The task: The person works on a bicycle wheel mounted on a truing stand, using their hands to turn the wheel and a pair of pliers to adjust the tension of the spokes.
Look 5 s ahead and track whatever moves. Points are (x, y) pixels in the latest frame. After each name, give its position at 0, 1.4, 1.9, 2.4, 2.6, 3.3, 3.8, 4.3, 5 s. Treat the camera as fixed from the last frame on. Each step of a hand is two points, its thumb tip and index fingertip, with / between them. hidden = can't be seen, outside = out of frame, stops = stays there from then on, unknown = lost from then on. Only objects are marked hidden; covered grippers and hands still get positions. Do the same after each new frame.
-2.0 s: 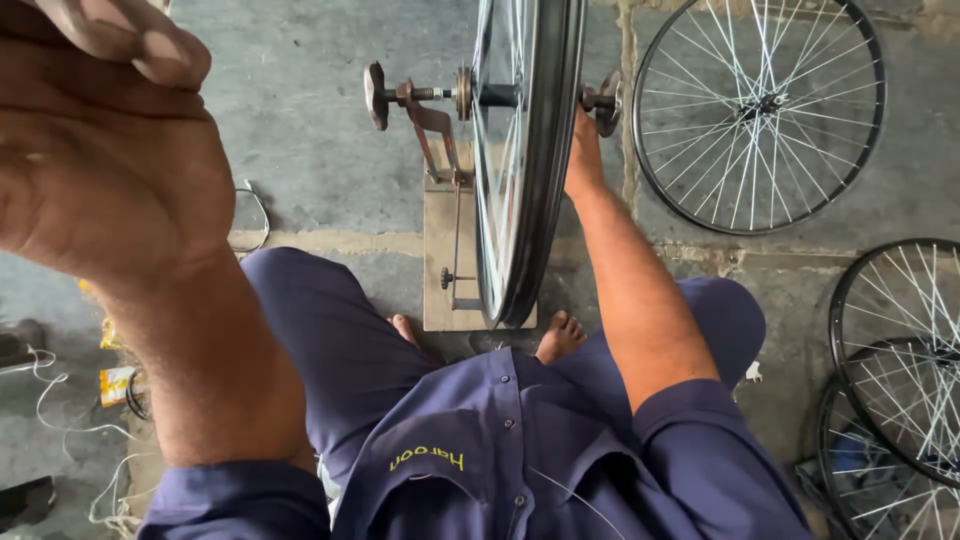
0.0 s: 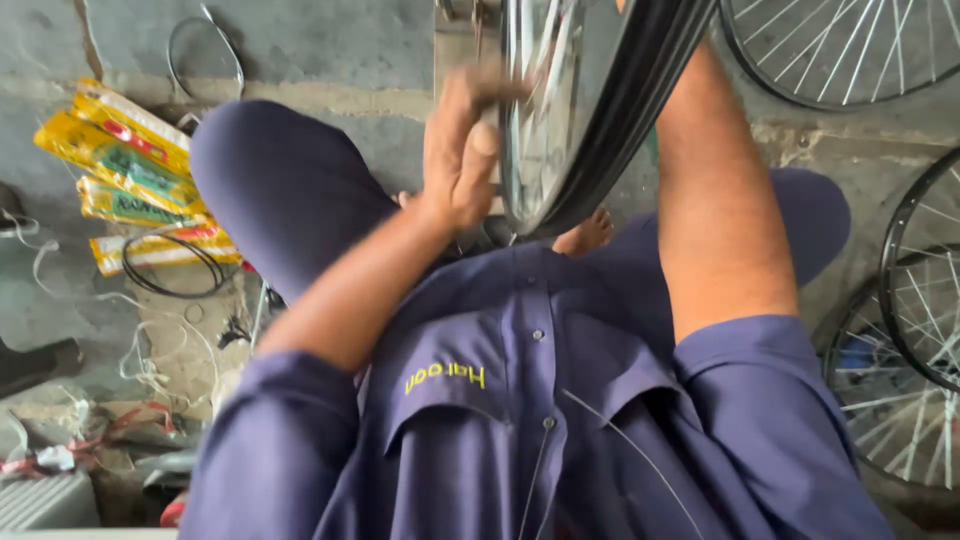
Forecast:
black-rimmed bicycle wheel with freewheel: (578, 83) (590, 100) (595, 97) (595, 89) (601, 80) (715, 12) (707, 8) (697, 11) (698, 30)
left hand: (475, 126)/(495, 135) (511, 204)/(512, 179) (531, 228)/(524, 198) (517, 207)/(516, 179) (514, 196)/(510, 176) (556, 108)/(526, 40) (545, 102)/(547, 78) stops

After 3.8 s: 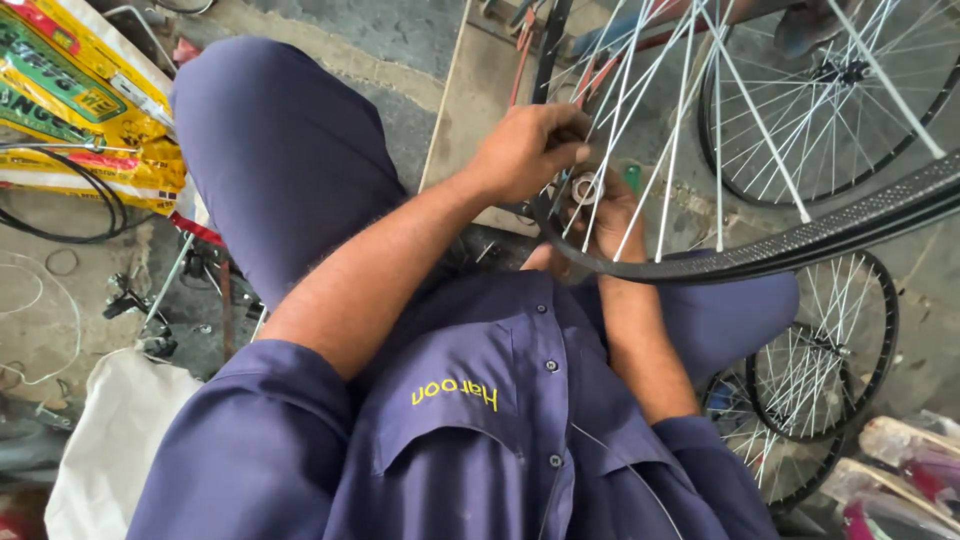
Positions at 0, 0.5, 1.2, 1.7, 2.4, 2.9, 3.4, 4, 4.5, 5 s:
black-rimmed bicycle wheel with freewheel: (720, 112) (708, 111) (709, 128) (716, 110) (723, 104) (711, 123) (709, 123) (724, 115) (734, 106) (701, 106)
round metal spoke wrench: (586, 189) (582, 189) (580, 183) (578, 186) (575, 191) (546, 172) (558, 199) (559, 199) (565, 214) (539, 167)
left hand: (582, 152)/(587, 129) (583, 150)/(585, 133) (582, 151)/(584, 134) (560, 213)/(561, 186) (567, 180)/(578, 168) (553, 174)/(543, 155) (565, 196)/(567, 184) (566, 212)/(574, 178) (561, 217)/(581, 200) (561, 131)/(547, 109)
right hand: (580, 189)/(580, 166) (579, 186)/(578, 169) (568, 200)/(572, 169) (557, 238)/(572, 223) (565, 248)/(568, 244) (572, 252)/(576, 245) (592, 257)/(604, 243) (604, 258)/(607, 248) (621, 266)/(629, 254) (549, 177)/(560, 149)

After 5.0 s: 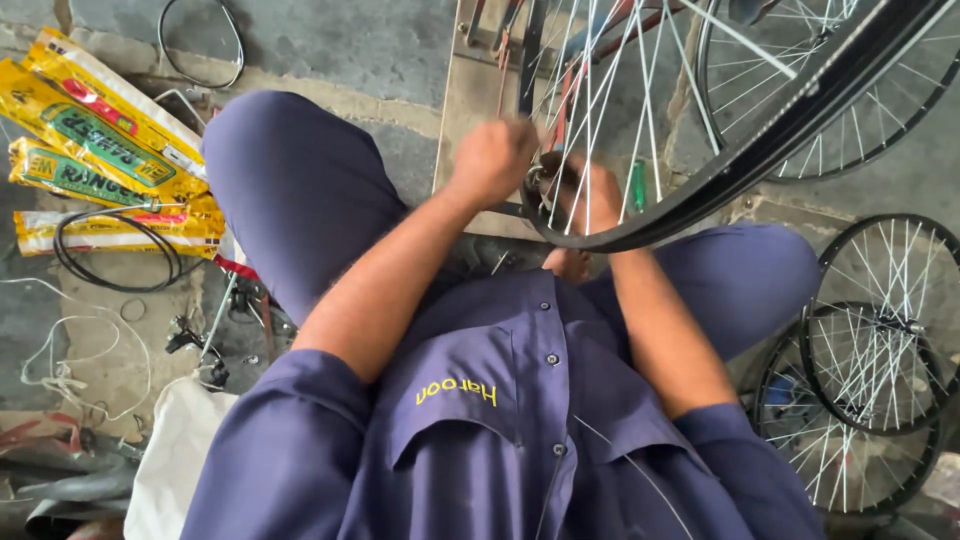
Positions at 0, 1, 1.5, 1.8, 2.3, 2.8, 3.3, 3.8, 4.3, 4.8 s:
black-rimmed bicycle wheel with freewheel: (682, 98) (678, 105) (680, 98) (680, 105) (676, 107) (677, 97) (685, 79) (638, 119) (617, 145) (615, 151)
round metal spoke wrench: (537, 177) (547, 186) (545, 190) (581, 178) (548, 192) (559, 203) (574, 217) (534, 187) hidden hidden
left hand: (552, 141)/(538, 124) (575, 152)/(549, 87) (576, 156)/(550, 94) (570, 136)/(551, 97) (571, 154)/(555, 98) (573, 155)/(558, 99) (603, 153)/(582, 125) (554, 147)/(546, 129) (502, 244)/(517, 210) (510, 245)/(521, 217)
right hand: (547, 185)/(554, 158) (560, 187)/(553, 168) (544, 194)/(558, 169) (579, 183)/(580, 162) (555, 192)/(550, 160) (531, 178)/(541, 151) (586, 249)/(567, 169) (528, 180)/(526, 155) (564, 161)/(566, 150) (573, 172)/(571, 170)

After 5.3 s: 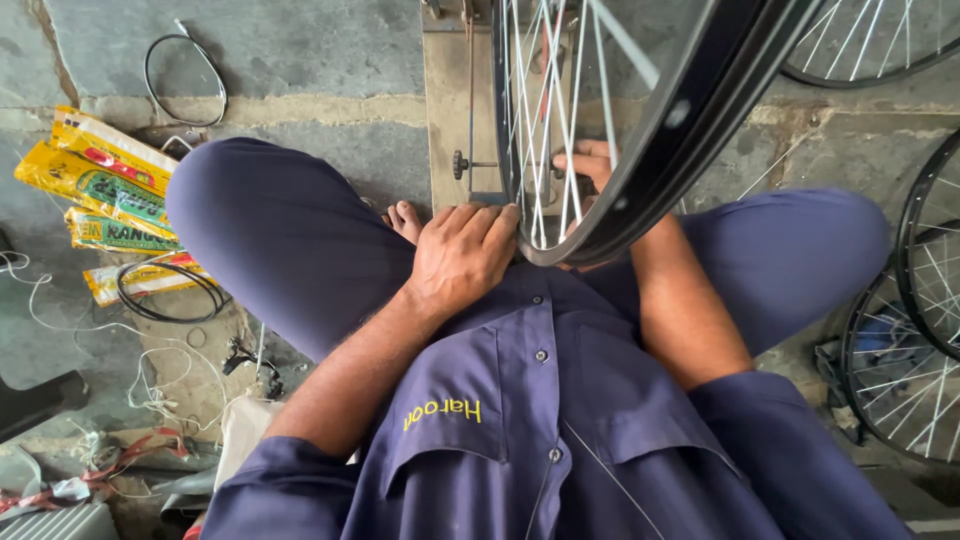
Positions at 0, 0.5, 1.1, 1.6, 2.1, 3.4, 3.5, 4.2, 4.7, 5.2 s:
black-rimmed bicycle wheel with freewheel: (615, 105) (620, 109) (613, 102) (614, 102) (614, 103) (694, 13) (692, 15) outside outside outside
left hand: (511, 237)/(513, 205) (548, 272)/(519, 213) (508, 231)/(508, 199) (513, 236)/(514, 201) (548, 264)/(530, 228) (567, 111)/(542, 54) (569, 111)/(543, 53) (569, 144)/(550, 108) (574, 182)/(548, 141) (550, 107)/(552, 92)
right hand: (572, 173)/(571, 150) (565, 148)/(562, 152) (549, 179)/(561, 146) (554, 165)/(549, 157) (555, 141)/(555, 160) (575, 162)/(568, 124) (579, 159)/(570, 127) (550, 206)/(558, 184) (576, 203)/(586, 175) (577, 160)/(574, 127)

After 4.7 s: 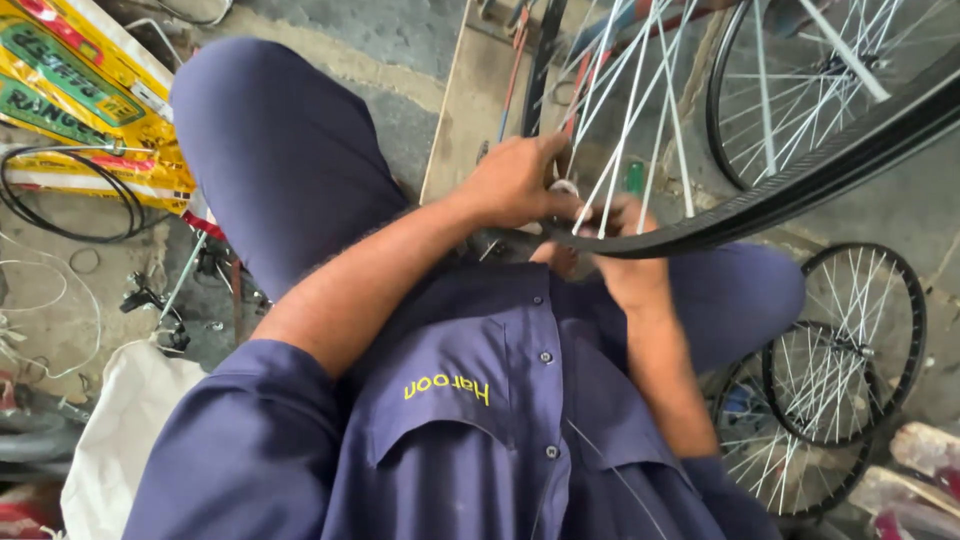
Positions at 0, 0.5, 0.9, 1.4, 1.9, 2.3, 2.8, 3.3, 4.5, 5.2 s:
black-rimmed bicycle wheel with freewheel: (705, 98) (706, 107) (706, 116) (710, 113) (707, 107) (703, 107) (700, 108) (702, 109) (708, 122) (707, 119)
left hand: (576, 217)/(558, 177) (564, 150)/(566, 138) (572, 159)/(576, 143) (571, 156)/(575, 137) (568, 189)/(562, 150) (542, 144)/(539, 127) (557, 180)/(565, 167) (563, 204)/(567, 161) (593, 156)/(584, 101) (587, 155)/(581, 98)
right hand: (574, 236)/(586, 215) (587, 199)/(591, 171) (573, 185)/(580, 158) (565, 181)/(573, 162) (546, 229)/(555, 206) (562, 238)/(569, 228) (573, 244)/(582, 230) (584, 252)/(594, 239) (568, 203)/(566, 169) (541, 184)/(556, 145)

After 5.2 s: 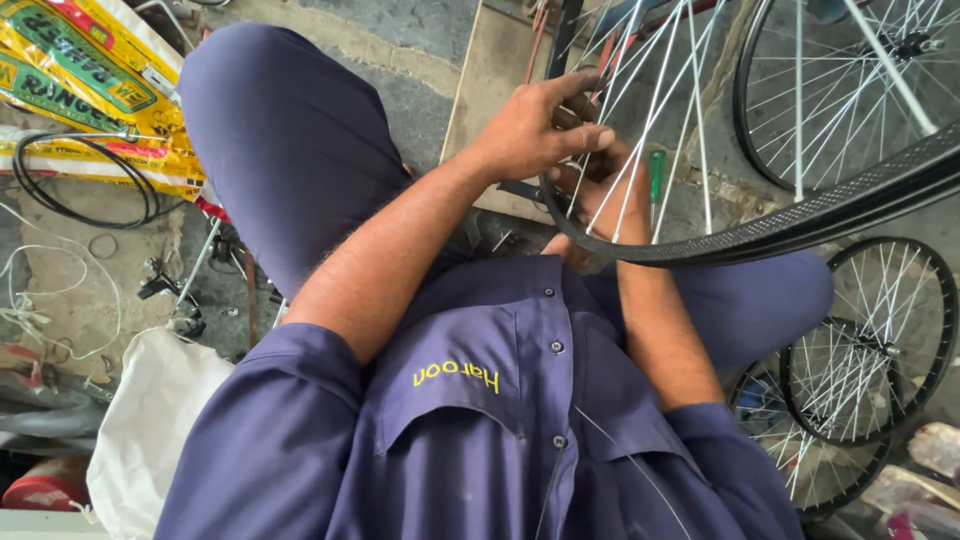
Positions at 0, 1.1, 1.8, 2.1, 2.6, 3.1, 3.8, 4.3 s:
black-rimmed bicycle wheel with freewheel: (735, 98) (720, 108) (632, 128) (616, 136) (639, 140) (666, 146) (626, 145) (626, 145)
small black adjustment knob: hidden hidden (523, 146) (523, 146) (523, 146) (497, 144) (472, 141) (464, 147)
left hand: (603, 141)/(598, 77) (615, 148)/(597, 87) (561, 241)/(576, 215) (522, 234)/(539, 203) (558, 246)/(566, 200) (667, 202)/(682, 150) (482, 116)/(467, 124) (467, 137)/(463, 130)
right hand: (554, 171)/(570, 129) (571, 143)/(587, 104) (594, 141)/(602, 120) (588, 141)/(598, 126) (590, 146)/(597, 122) (587, 147)/(595, 123) (586, 134)/(593, 114) (589, 135)/(595, 113)

